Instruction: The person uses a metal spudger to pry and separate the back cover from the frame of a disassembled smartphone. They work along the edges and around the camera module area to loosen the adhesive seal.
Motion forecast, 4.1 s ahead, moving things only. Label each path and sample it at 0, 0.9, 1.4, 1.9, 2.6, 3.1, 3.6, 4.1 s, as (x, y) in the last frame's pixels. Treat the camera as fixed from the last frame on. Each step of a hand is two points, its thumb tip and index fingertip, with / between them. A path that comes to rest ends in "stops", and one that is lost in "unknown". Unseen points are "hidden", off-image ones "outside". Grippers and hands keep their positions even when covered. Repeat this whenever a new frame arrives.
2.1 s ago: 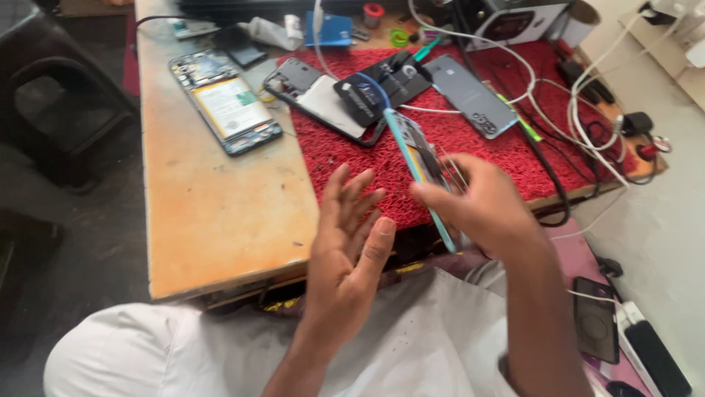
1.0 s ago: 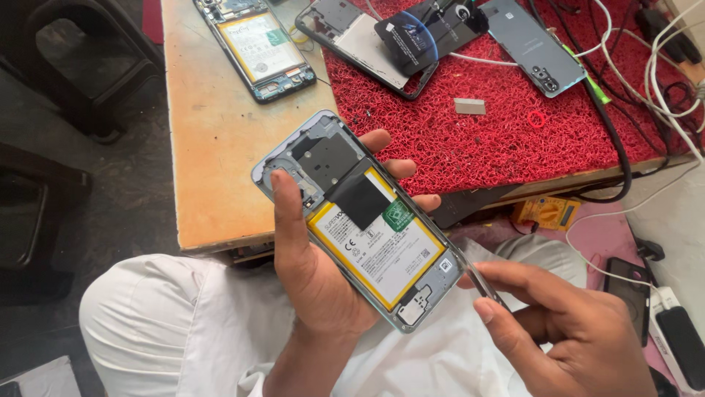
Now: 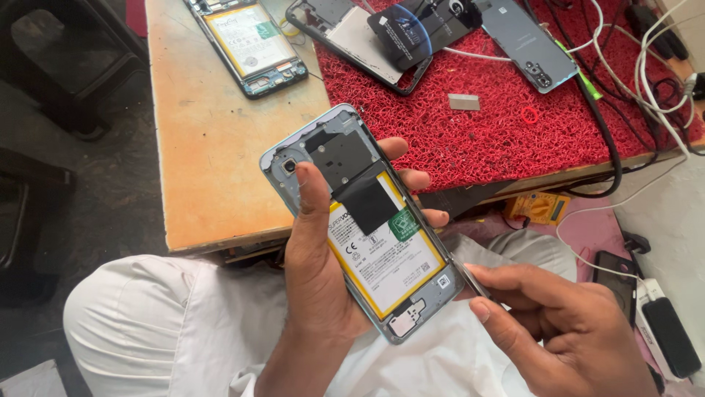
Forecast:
light blue smartphone with exposed battery: (363, 223) (356, 230) (355, 232) (350, 230) (354, 229) (359, 227) (361, 226) (364, 224)
metal tweezers: (480, 289) (479, 288) (492, 286) (499, 287) (488, 272) (493, 268) (472, 261) (471, 269)
left hand: (295, 173)/(394, 147) (287, 182)/(382, 144) (292, 181)/(379, 144) (298, 187)/(369, 145) (307, 190)/(376, 147) (319, 181)/(387, 147) (335, 184)/(387, 150) (343, 181)/(393, 147)
right hand: (482, 310)/(471, 277) (480, 307)/(477, 263) (492, 304)/(495, 274) (490, 288)/(494, 263) (492, 274)/(487, 257) (490, 282)/(488, 257) (479, 281)/(472, 246) (478, 283)/(469, 250)

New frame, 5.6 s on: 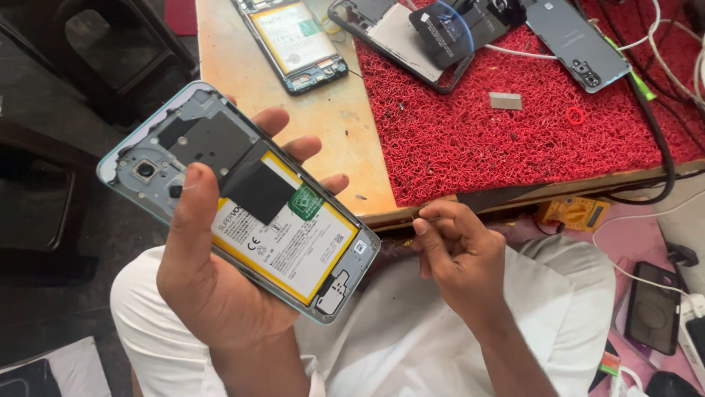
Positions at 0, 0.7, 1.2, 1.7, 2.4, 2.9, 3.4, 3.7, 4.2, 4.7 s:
light blue smartphone with exposed battery: (242, 204) (251, 202) (254, 205) (250, 202) (246, 201) (243, 204) (244, 201) (246, 199) (257, 199) (301, 201)
metal tweezers: (422, 218) (415, 237) (408, 223) (410, 218) hidden hidden hidden hidden hidden (448, 253)
left hand: (188, 179)/(229, 111) (201, 173)/(247, 113) (206, 173)/(253, 115) (202, 177)/(246, 118) (198, 173)/(241, 117) (197, 164)/(236, 114) (200, 163)/(236, 112) (202, 169)/(239, 111) (212, 166)/(252, 110) (250, 160)/(329, 126)
right hand: (418, 224)/(420, 215) (411, 243)/(415, 208) (406, 232)/(412, 212) (403, 226)/(410, 212) (401, 229)/(404, 207) (402, 234)/(414, 208) (403, 222)/(408, 208) (399, 231)/(410, 203) (400, 252)/(409, 202) (455, 278)/(454, 239)

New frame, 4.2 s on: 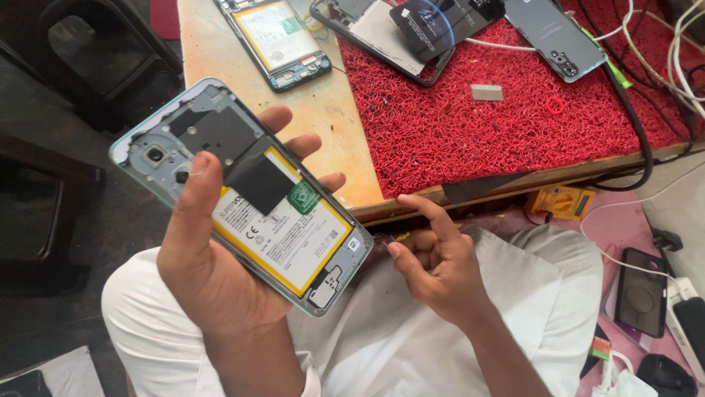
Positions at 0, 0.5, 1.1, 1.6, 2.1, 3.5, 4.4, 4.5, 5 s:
light blue smartphone with exposed battery: (245, 198) (289, 199) (374, 230) (382, 237) (396, 242) (426, 263) (420, 254) (424, 256) (426, 258)
metal tweezers: hidden (440, 249) (442, 208) (454, 218) (466, 223) (498, 241) (498, 239) (510, 244) (517, 248)
left hand: (197, 166)/(238, 110) (236, 159)/(316, 124) (381, 215)/(396, 147) (394, 231)/(406, 157) (400, 210)/(422, 164) (431, 225)/(464, 185) (432, 226)/(457, 180) (438, 227)/(460, 180) (439, 231)/(461, 181)
right hand: (393, 249)/(401, 199) (447, 273)/(446, 234) (446, 230)/(446, 192) (453, 244)/(454, 215) (467, 252)/(463, 227) (503, 259)/(507, 223) (493, 248)/(505, 215) (494, 249)/(513, 218) (499, 249)/(517, 222)

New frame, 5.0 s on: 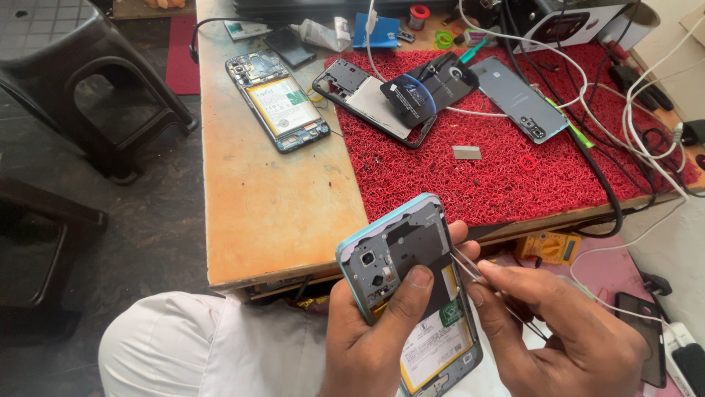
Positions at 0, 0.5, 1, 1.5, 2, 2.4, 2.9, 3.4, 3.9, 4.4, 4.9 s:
metal tweezers: (495, 289) (499, 288) (478, 264) (496, 268) (484, 253) (492, 251) (473, 248) (480, 244) (487, 246) (486, 246) (467, 246)
left hand: (422, 273)/(441, 228) (425, 272)/(442, 228) (416, 266)/(437, 237) (416, 254)/(428, 230) (418, 253)/(424, 223) (419, 255)/(411, 202) (418, 256)/(417, 213) (414, 252)/(413, 212) (414, 251)/(404, 204) stops
right hand: (479, 290)/(493, 265) (480, 283)/(494, 260) (480, 266)/(478, 248) (477, 269)/(485, 250) (480, 258)/(481, 239) (480, 258)/(484, 238) (477, 255)/(479, 237) (474, 259)/(474, 232) (471, 260)/(476, 239) (470, 258)/(472, 239) (467, 257)/(468, 238)

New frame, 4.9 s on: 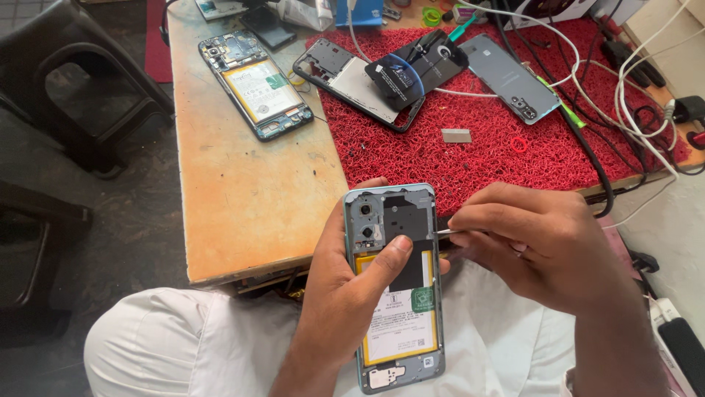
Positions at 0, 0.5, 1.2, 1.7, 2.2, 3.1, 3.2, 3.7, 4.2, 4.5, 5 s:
light blue smartphone with exposed battery: (394, 287) (394, 283) (392, 283) (388, 279) (387, 269) (371, 254) (372, 253) (368, 254) stops
metal tweezers: (458, 230) (451, 228) (473, 225) (446, 218) (470, 234) (518, 248) (520, 248) (519, 249) (519, 251) (519, 252) hidden
left hand: (401, 241)/(389, 188) (401, 240)/(385, 184) (398, 239)/(382, 182) (396, 236)/(378, 177) (397, 225)/(387, 193) (378, 211)/(360, 170) (379, 211)/(360, 169) (373, 212)/(352, 166) (372, 211)/(351, 164) (371, 213)/(350, 165) (368, 216)/(350, 168)
right hand: (459, 243)/(459, 223) (458, 239)/(460, 217) (450, 237)/(457, 219) (452, 229)/(451, 204) (474, 244)/(473, 231) (490, 251)/(487, 238) (488, 252)/(486, 233) (521, 255)/(514, 247) (494, 261)/(485, 249) (527, 259)/(516, 239) (510, 241)/(501, 234)

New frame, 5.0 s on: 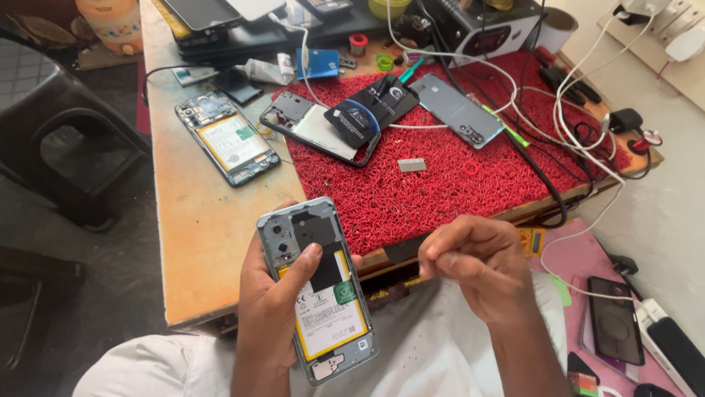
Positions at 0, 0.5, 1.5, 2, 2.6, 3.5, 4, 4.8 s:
light blue smartphone with exposed battery: (317, 289) (318, 291) (332, 292) (326, 283) (325, 294) (322, 291) (327, 293) (327, 304)
left hand: (315, 250)/(301, 207) (316, 251)/(301, 209) (330, 252)/(316, 210) (320, 257)/(301, 206) (322, 257)/(301, 200) (320, 256)/(299, 199) (327, 257)/(304, 202) (330, 272)/(307, 211)
right hand: (445, 260)/(438, 254) (419, 289)/(413, 261) (433, 323)/(429, 319) (434, 339)/(429, 328) (392, 299)/(381, 254) (385, 287)/(383, 254) (383, 293)/(381, 252) (384, 287)/(383, 250)

